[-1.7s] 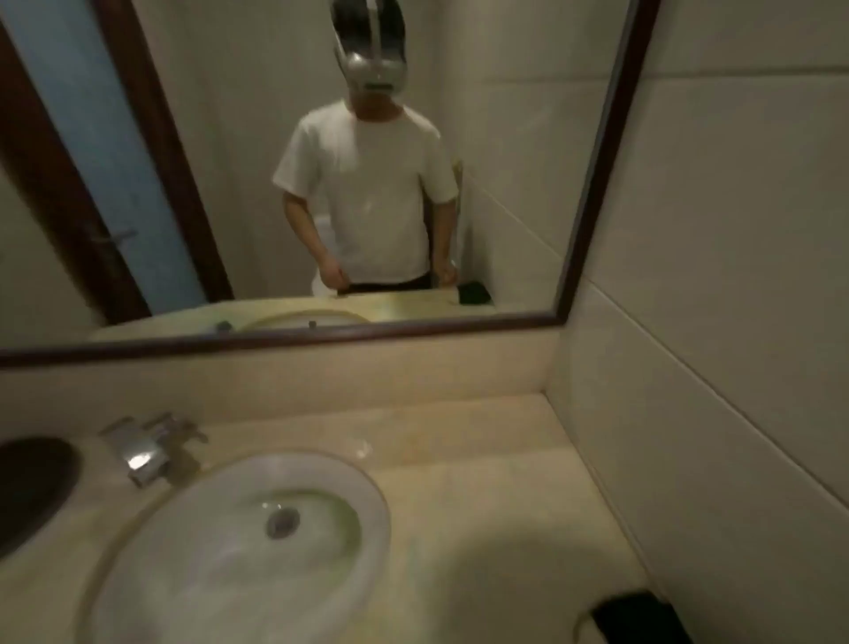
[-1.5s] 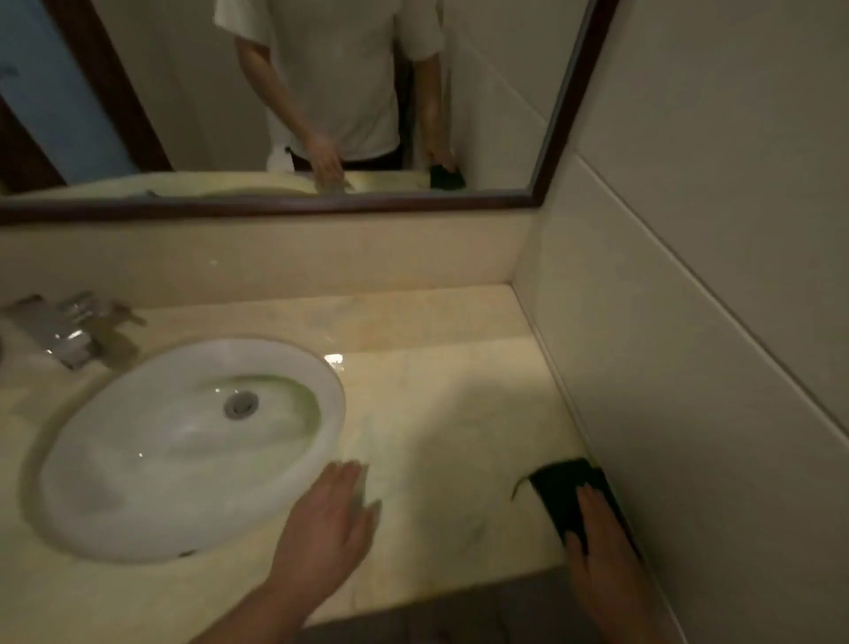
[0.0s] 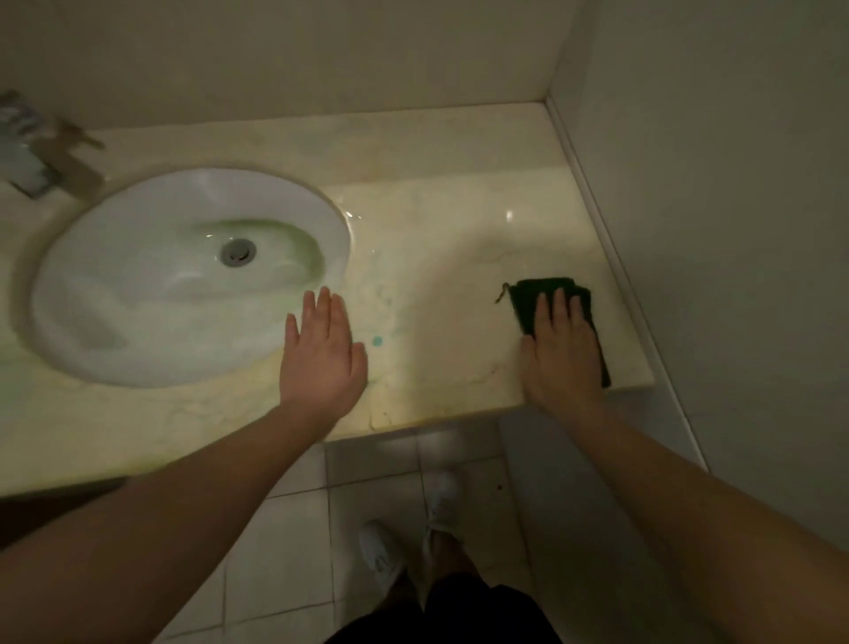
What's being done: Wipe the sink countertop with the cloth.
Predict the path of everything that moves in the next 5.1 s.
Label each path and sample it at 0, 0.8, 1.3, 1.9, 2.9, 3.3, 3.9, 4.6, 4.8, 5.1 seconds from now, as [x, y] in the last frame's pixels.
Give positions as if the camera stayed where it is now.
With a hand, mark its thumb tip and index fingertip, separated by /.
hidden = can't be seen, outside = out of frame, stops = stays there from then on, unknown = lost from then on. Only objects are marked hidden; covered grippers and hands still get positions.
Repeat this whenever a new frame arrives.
dark green cloth: [557, 323] [367, 334] [361, 336] [453, 320] [457, 169] [432, 179] [408, 135] [373, 137] [321, 142] [133, 141]
left hand: [356, 344]/[333, 300] [314, 352]/[295, 310] [310, 352]/[291, 312] [367, 300]/[341, 258] [375, 292]/[347, 254] [373, 267]/[350, 223] [431, 163]/[424, 126] [400, 162]/[381, 128] [352, 163]/[322, 132] [159, 138]/[99, 128]
right hand: [531, 337]/[548, 301] [358, 377]/[349, 337] [353, 373]/[344, 330] [435, 347]/[442, 307] [443, 198]/[446, 163] [419, 207]/[424, 172] [451, 165]/[466, 145] [447, 156]/[469, 138] [391, 155]/[411, 127] [358, 147]/[386, 128]

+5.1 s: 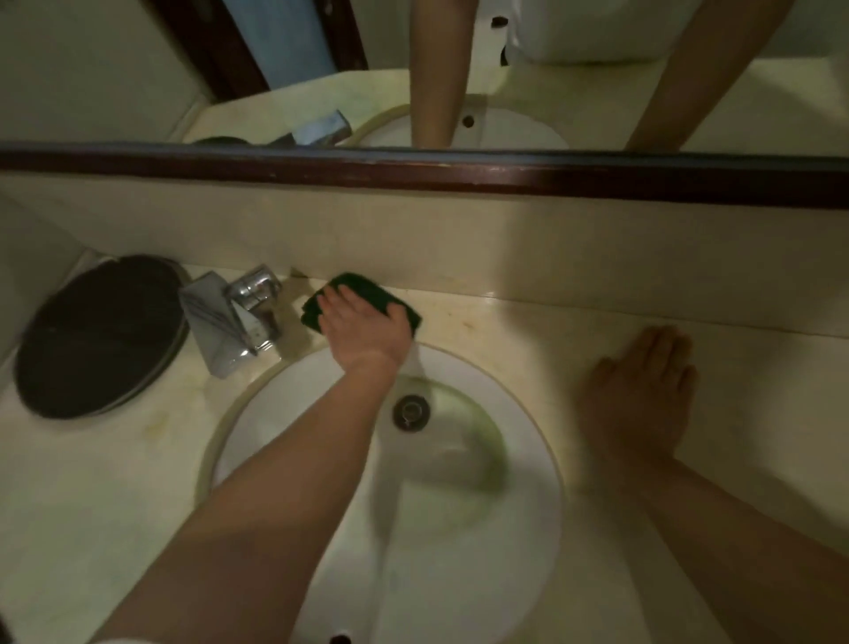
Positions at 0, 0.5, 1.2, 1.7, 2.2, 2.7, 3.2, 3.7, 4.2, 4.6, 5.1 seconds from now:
dark green cloth: [361, 308] [525, 321] [610, 331] [705, 404] outside outside outside outside outside outside outside
left hand: [385, 305]/[335, 287] [567, 341]/[517, 297] [662, 343]/[588, 318] [723, 447]/[721, 376] outside/[777, 596] outside outside/[531, 631] outside outside outside [42, 606]/[42, 564]
right hand: [614, 370]/[660, 343] [600, 351]/[649, 321] [840, 441]/outside outside [834, 575]/outside outside/[601, 611] outside/[723, 643] outside/[713, 626] outside/[745, 641] outside/[582, 636] outside/[201, 603]

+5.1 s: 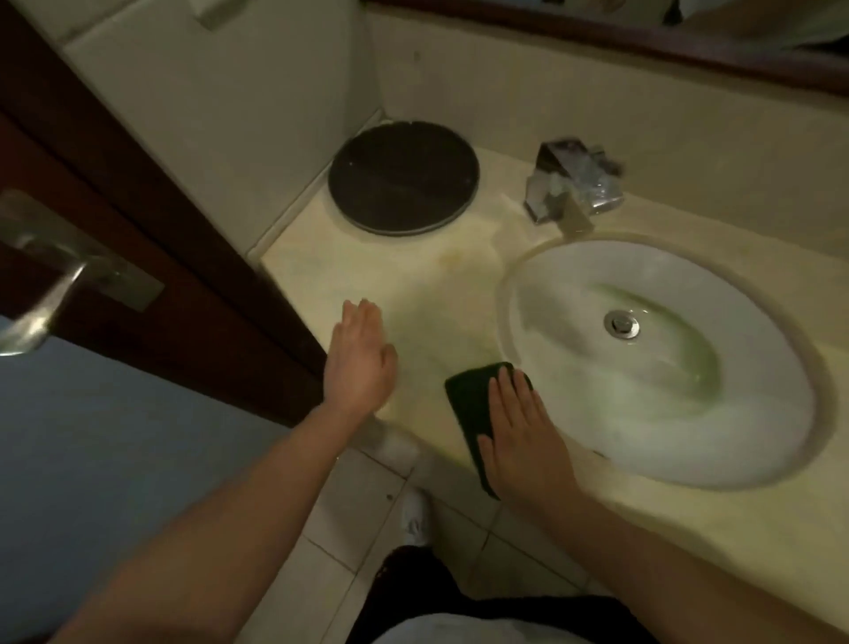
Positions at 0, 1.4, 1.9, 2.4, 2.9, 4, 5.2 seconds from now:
dark green cloth: [486, 418] [436, 324] [382, 307] [452, 342] [460, 331] [374, 270] [376, 357]
left hand: [381, 350]/[375, 324] [360, 293]/[342, 262] [353, 284]/[340, 258] [355, 293]/[339, 263] [362, 296]/[345, 265] [388, 280]/[374, 248] [390, 376]/[380, 333]
right hand: [482, 435]/[499, 385] [419, 334]/[449, 300] [370, 323]/[377, 286] [436, 349]/[467, 318] [444, 339]/[473, 307] [433, 259]/[455, 235] [424, 261]/[444, 233]

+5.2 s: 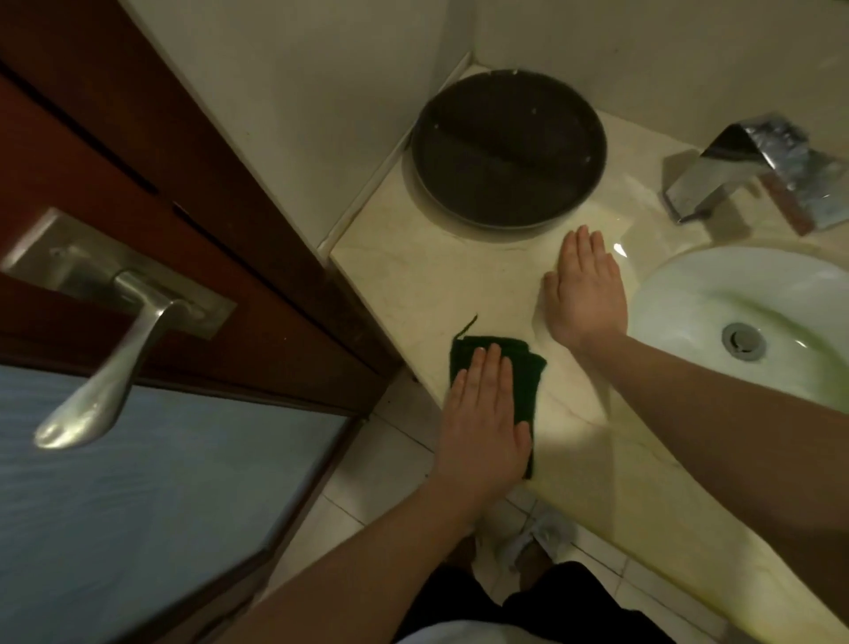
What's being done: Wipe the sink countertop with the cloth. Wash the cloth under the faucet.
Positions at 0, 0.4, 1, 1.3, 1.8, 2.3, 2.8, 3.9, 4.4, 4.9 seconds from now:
dark green cloth: [496, 392] [391, 261] [405, 298] [389, 230] [455, 252] [533, 308] [587, 364] outside outside outside
left hand: [517, 419]/[498, 359] [415, 272]/[378, 238] [429, 311]/[390, 272] [412, 241]/[373, 207] [483, 263]/[448, 223] [554, 333]/[548, 281] [605, 325]/[615, 297] outside outside outside
right hand: [553, 268]/[578, 231] [554, 266]/[578, 229] [555, 270]/[579, 233] [558, 270]/[578, 229] [562, 270]/[583, 229] [565, 284]/[559, 251] [642, 327]/[635, 328] outside outside outside

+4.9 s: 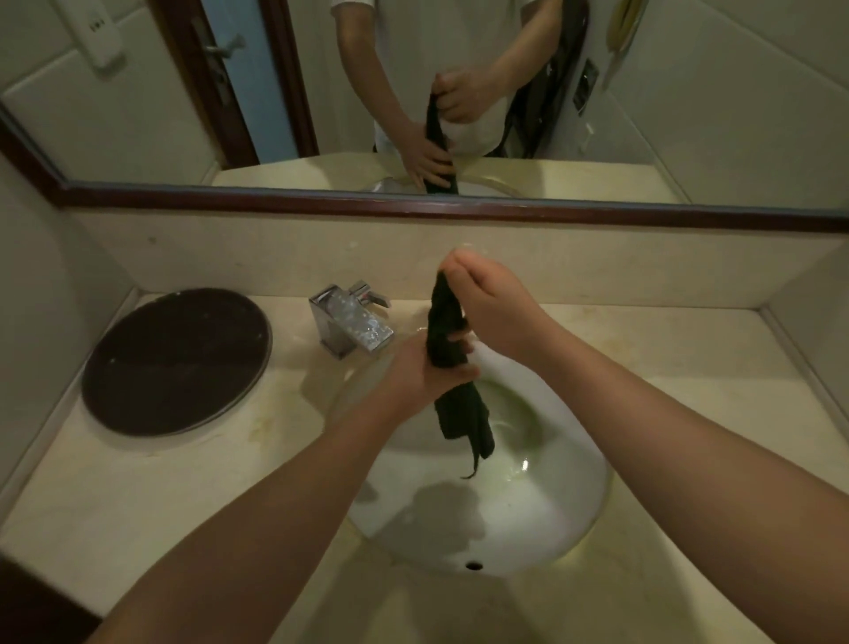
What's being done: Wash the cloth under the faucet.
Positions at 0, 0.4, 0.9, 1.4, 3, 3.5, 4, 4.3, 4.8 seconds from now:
dark green cloth: [455, 372] [431, 375] [394, 400] [400, 380] hidden [393, 378] stops
left hand: [474, 369]/[470, 349] [406, 360]/[419, 346] [375, 371]/[390, 364] [376, 333]/[398, 331] unknown
right hand: [444, 265]/[442, 293] [484, 345]/[497, 360] [414, 323]/[417, 320] [391, 292]/[383, 295] [393, 355]/[384, 372] [409, 364]/[398, 377] [405, 352]/[392, 366] [406, 365]/[395, 372] [417, 365]/[413, 375]

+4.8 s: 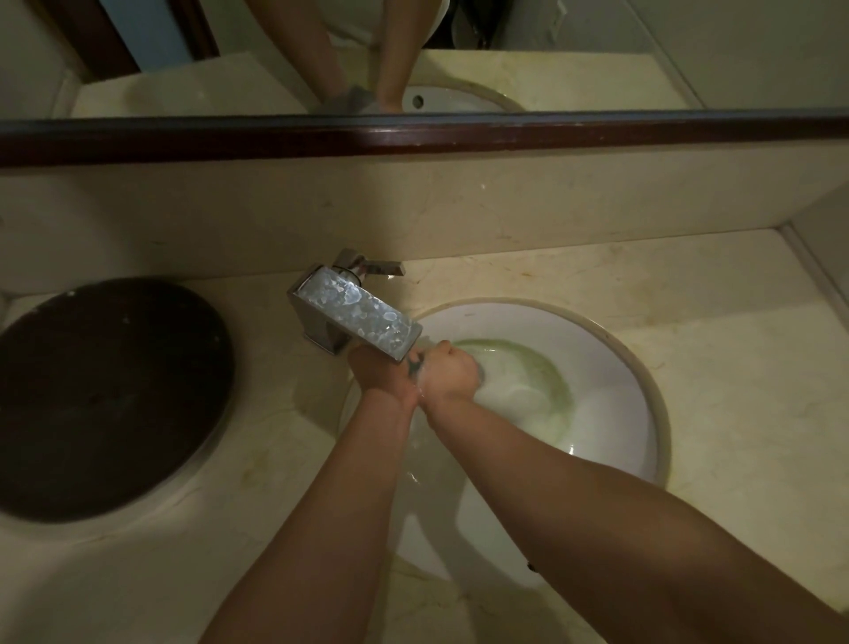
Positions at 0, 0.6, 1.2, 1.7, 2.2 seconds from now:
left hand: [391, 340]/[391, 334] [379, 325]/[398, 324] [407, 330]/[401, 324] [375, 329]/[388, 325] [377, 322]/[392, 322]
right hand: [437, 348]/[430, 358] [432, 344]/[422, 355] [413, 349]/[402, 365] [425, 342]/[412, 358] [426, 348]/[422, 359]

